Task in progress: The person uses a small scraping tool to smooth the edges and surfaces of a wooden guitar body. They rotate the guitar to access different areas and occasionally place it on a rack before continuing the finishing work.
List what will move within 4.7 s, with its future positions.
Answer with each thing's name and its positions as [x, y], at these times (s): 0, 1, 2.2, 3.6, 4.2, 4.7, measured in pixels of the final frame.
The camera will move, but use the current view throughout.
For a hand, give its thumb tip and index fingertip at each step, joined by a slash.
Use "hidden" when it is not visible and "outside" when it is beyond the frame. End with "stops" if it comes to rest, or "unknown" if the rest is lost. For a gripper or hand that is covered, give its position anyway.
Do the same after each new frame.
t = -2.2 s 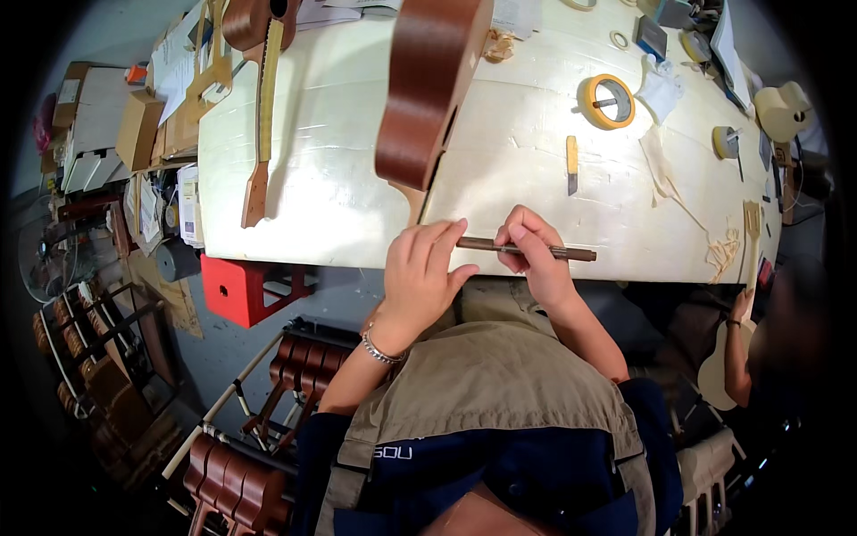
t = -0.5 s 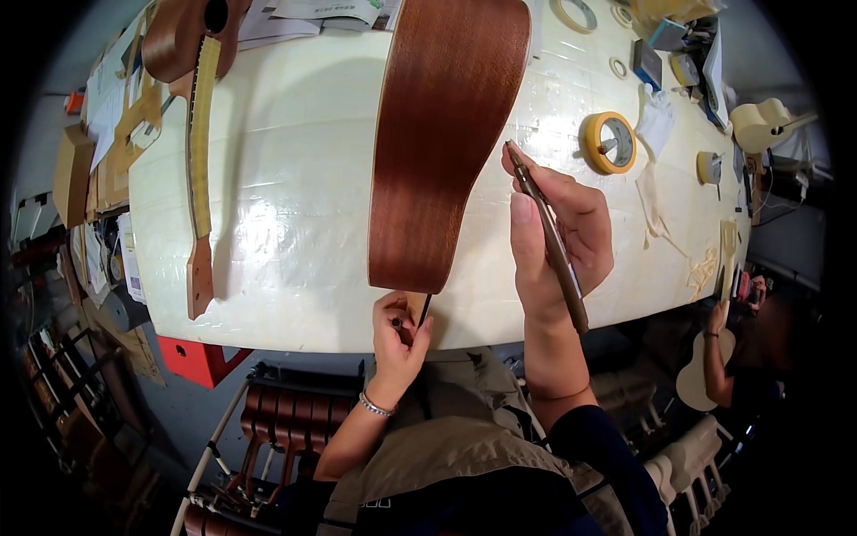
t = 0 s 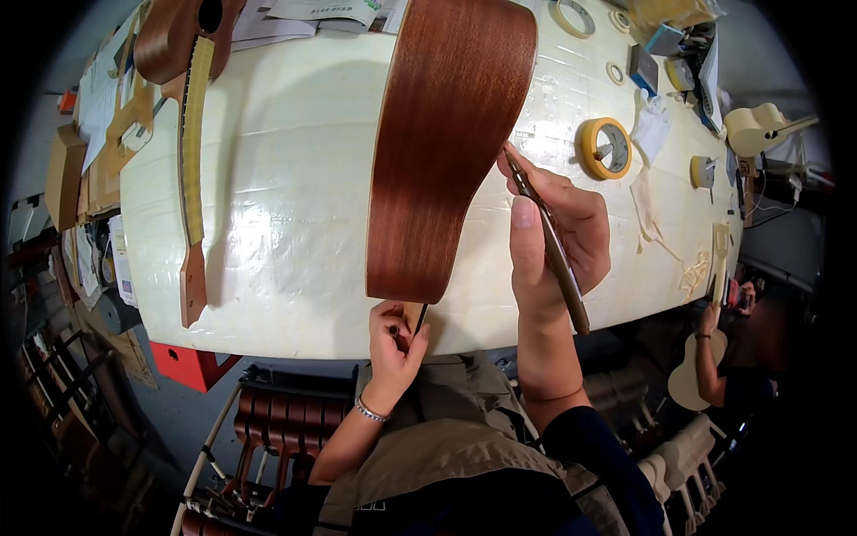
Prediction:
brown touch-up pen: [549, 241] [550, 245] [539, 259] [527, 268] [525, 272] [562, 309]
left hand: [426, 328]/[404, 325] [425, 329]/[403, 327] [426, 329]/[403, 327] [426, 329]/[402, 322] [426, 329]/[403, 326] [407, 333]/[392, 331]
right hand: [511, 201]/[533, 179] [508, 203]/[530, 182] [496, 218]/[516, 203] [487, 233]/[503, 218] [484, 237]/[500, 223] [528, 296]/[539, 279]

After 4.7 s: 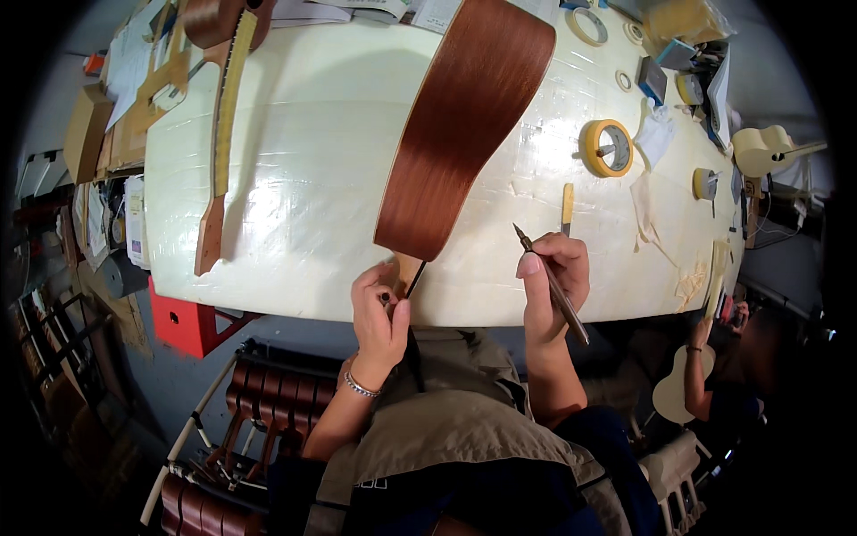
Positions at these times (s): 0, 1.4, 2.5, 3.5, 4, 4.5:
reddish-brown wooden ukulele: [457, 134] [407, 109] [368, 336] [362, 290] [382, 349] [385, 316]
brown touch-up pen: [553, 283] [609, 256] [627, 283] stops
left hand: [407, 298]/[394, 295] [353, 270]/[391, 246] [292, 338]/[303, 325] [227, 344]/[232, 319] [222, 378]/[219, 350] [240, 351]/[250, 332]
right hand: [521, 262]/[532, 247] [594, 253]/[604, 232] [495, 425]/[474, 361] [505, 356]/[509, 235] [475, 357]/[519, 264] [470, 332]/[497, 237]

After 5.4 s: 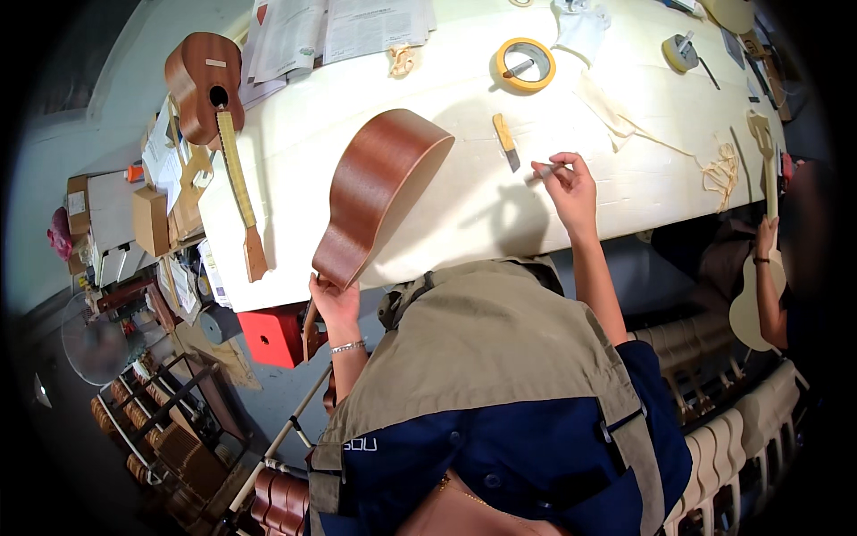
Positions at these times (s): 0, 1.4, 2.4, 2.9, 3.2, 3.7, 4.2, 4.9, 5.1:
reddish-brown wooden ukulele: [375, 194] [416, 182] [423, 217] [419, 226] [418, 230] [418, 229] [418, 228] [418, 228] [428, 202]
brown touch-up pen: [550, 169] [550, 180] [538, 151] [539, 148] [539, 147] [539, 145] [539, 147] [546, 156] [549, 155]
brown pen cap: hidden [326, 202] [330, 260] [323, 270] [319, 274] [321, 272] [320, 272] [317, 271] [332, 235]
left hand: [311, 272]/[328, 269] [400, 243]/[342, 205] [405, 300]/[359, 248] [397, 308]/[347, 262] [394, 312]/[341, 270] [397, 309]/[347, 265] unknown
right hand: [553, 168]/[552, 161] [532, 194]/[521, 185] [511, 167]/[504, 172] [509, 164]/[502, 168] [507, 163]/[502, 167] [505, 163]/[502, 166] [505, 164]/[502, 168] [515, 170]/[512, 173] [523, 173]/[520, 174]

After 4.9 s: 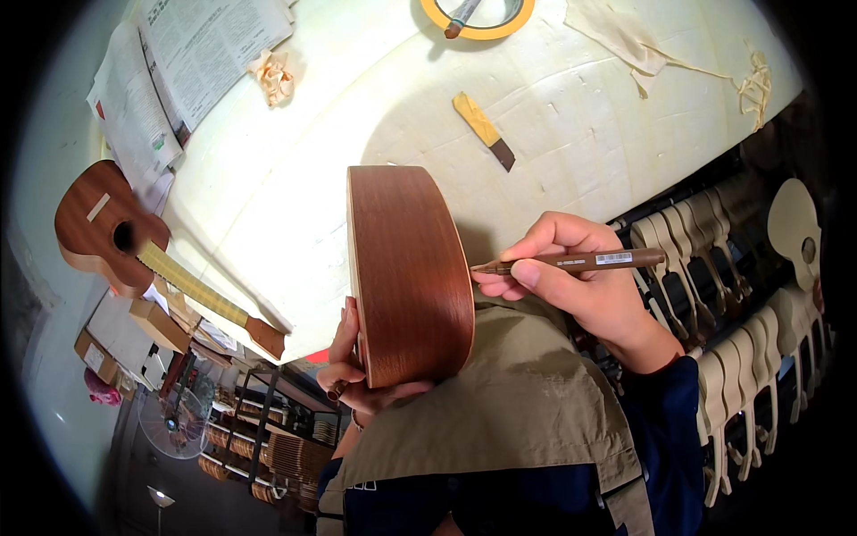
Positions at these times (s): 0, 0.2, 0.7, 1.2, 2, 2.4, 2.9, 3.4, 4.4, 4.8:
reddish-brown wooden ukulele: [410, 276] [409, 271] [370, 301] [381, 316] stops
brown touch-up pen: [569, 263] [579, 284] [489, 395] [498, 390] [495, 389] [500, 384] [497, 390] [496, 389] [486, 391] [494, 390]
brown pen cap: [337, 390] [331, 378] [292, 316] [298, 317] [297, 316] [298, 317] [298, 315] [298, 312] stops
left hand: [420, 383]/[356, 370] [421, 378]/[348, 354] [383, 324]/[318, 299] [384, 325]/[324, 306] stops
right hand: [519, 263]/[515, 264] [534, 281]/[528, 275] [450, 371]/[453, 359] [463, 356]/[466, 338] [451, 353]/[461, 339] [460, 347]/[464, 333] [452, 352]/[462, 337] [450, 354]/[463, 338] [449, 361]/[457, 349] [460, 361]/[465, 349]

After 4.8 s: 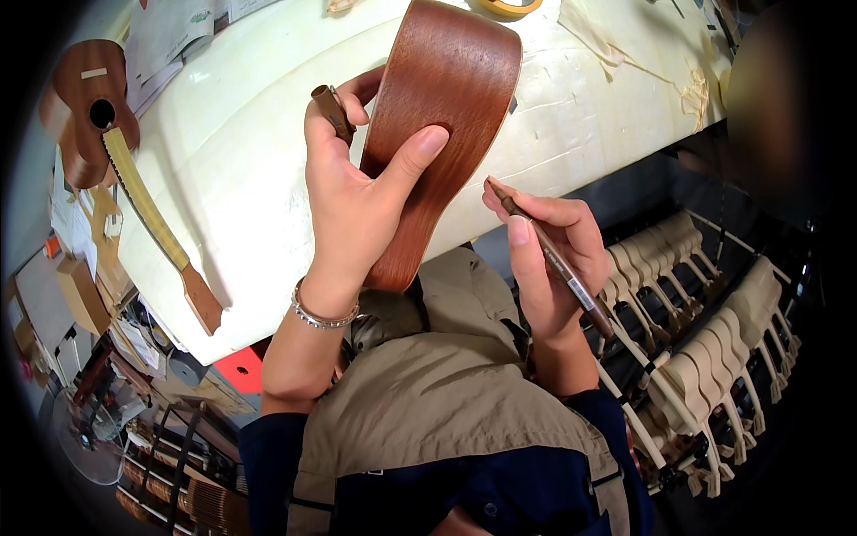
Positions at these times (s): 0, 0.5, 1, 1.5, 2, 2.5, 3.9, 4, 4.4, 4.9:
reddish-brown wooden ukulele: [433, 134] [432, 137] [433, 138] [433, 139] [435, 140] [432, 146] [426, 173] stops
brown touch-up pen: [552, 255] [548, 236] [541, 243] [538, 245] [539, 245] [564, 275] [499, 277] [498, 281] [496, 284] [494, 290]
left hand: [440, 133]/[367, 118] [444, 129]/[368, 117] [443, 130]/[368, 116] [446, 129]/[369, 114] [449, 129]/[369, 113] [448, 118]/[386, 89] [447, 108]/[386, 84] stops
right hand: [508, 220]/[516, 198] [504, 196]/[517, 171] [496, 206]/[510, 182] [493, 209]/[507, 186] [493, 209]/[509, 183] [534, 239]/[536, 219] [456, 249]/[462, 230] [455, 252]/[461, 233] [453, 253]/[459, 234] [452, 261]/[456, 241]

